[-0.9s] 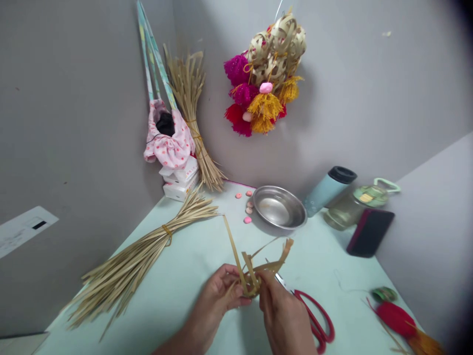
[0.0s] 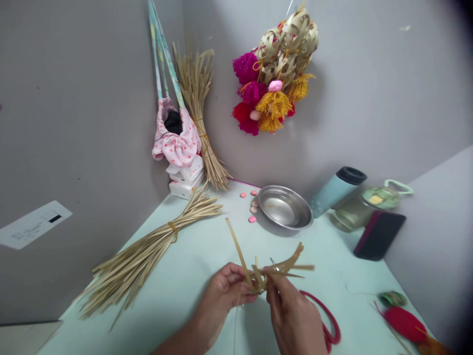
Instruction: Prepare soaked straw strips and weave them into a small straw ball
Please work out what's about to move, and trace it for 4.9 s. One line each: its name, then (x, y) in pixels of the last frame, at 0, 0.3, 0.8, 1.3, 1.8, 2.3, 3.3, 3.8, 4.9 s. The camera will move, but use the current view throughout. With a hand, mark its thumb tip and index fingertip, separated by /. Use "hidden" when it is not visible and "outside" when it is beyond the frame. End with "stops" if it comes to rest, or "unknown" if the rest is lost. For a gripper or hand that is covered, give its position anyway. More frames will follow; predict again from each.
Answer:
right hand: (274, 279)/(261, 279) (272, 279)/(264, 274) (267, 278)/(260, 272) (265, 279)/(260, 272) (274, 288)/(262, 278) (274, 283)/(261, 273) (268, 277)/(257, 274) (261, 286)/(261, 269) (256, 283)/(262, 277)

